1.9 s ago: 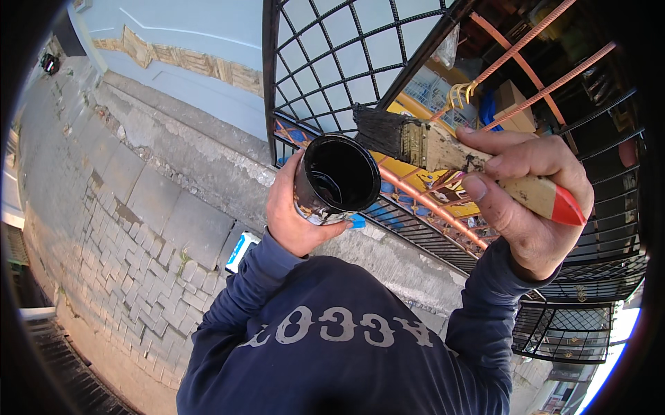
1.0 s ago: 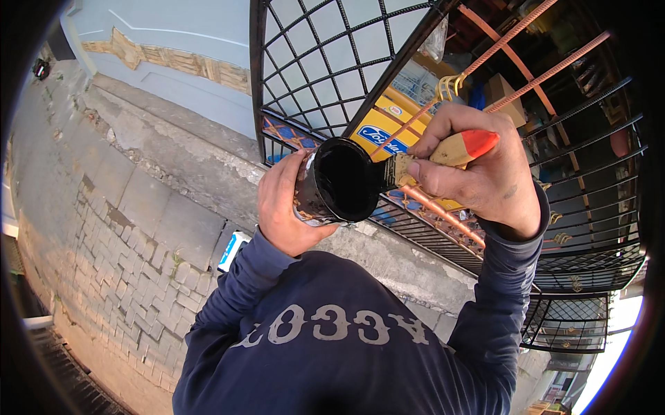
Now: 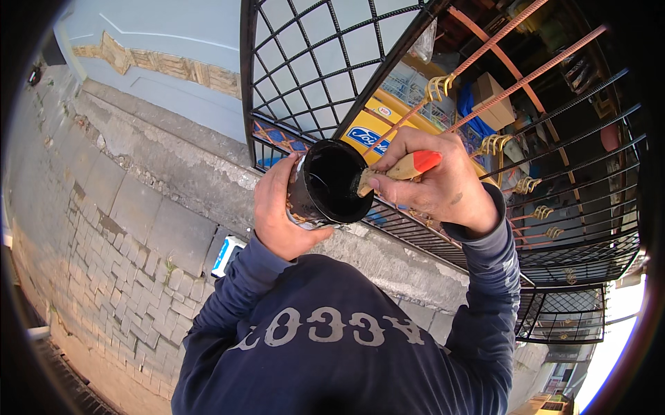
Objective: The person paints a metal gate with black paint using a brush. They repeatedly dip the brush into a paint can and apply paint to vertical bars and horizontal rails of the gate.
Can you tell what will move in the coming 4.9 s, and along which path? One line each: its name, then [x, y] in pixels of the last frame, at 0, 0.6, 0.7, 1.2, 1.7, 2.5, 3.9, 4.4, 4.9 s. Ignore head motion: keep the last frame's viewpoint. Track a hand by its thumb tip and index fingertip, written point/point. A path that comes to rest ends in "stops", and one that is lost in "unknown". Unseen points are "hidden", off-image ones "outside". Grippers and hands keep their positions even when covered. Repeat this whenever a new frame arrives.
open can of black paint: [328, 185] [334, 192] [337, 191] [335, 191] [330, 190] [317, 207] [310, 217] [314, 216] [318, 216]
wooden paintbrush with red tip: [387, 176] [402, 193] [413, 182] [414, 203] [424, 196] [608, 112] hidden hidden hidden
left hand: [329, 222]/[295, 156] [331, 225]/[300, 161] [331, 225]/[303, 161] [330, 222]/[306, 158] [326, 223]/[299, 159] [335, 236]/[307, 182] [336, 246]/[307, 204] [341, 252]/[312, 205] [346, 254]/[314, 203]
right hand: [374, 185]/[391, 170] [400, 196]/[409, 183] [405, 188]/[414, 176] [423, 216]/[418, 214] [422, 205]/[424, 200] [608, 116]/[609, 112] unknown

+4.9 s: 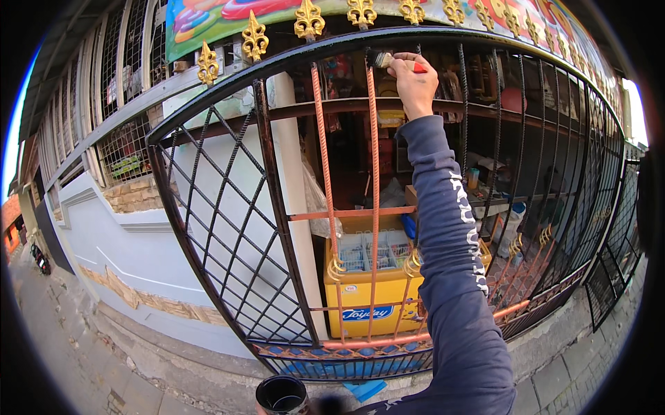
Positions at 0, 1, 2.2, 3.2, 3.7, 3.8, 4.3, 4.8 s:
wooden paintbrush with red tip: [397, 63] [399, 63] [398, 86] [390, 108] [401, 105] [386, 113] [385, 129] [384, 120]
right hand: [393, 59]/[394, 56] [397, 60]/[393, 59] [390, 85]/[389, 83] [386, 109]/[386, 104] [393, 108]/[394, 104] [384, 114]/[385, 110] [385, 132]/[383, 127] [381, 124]/[380, 120]

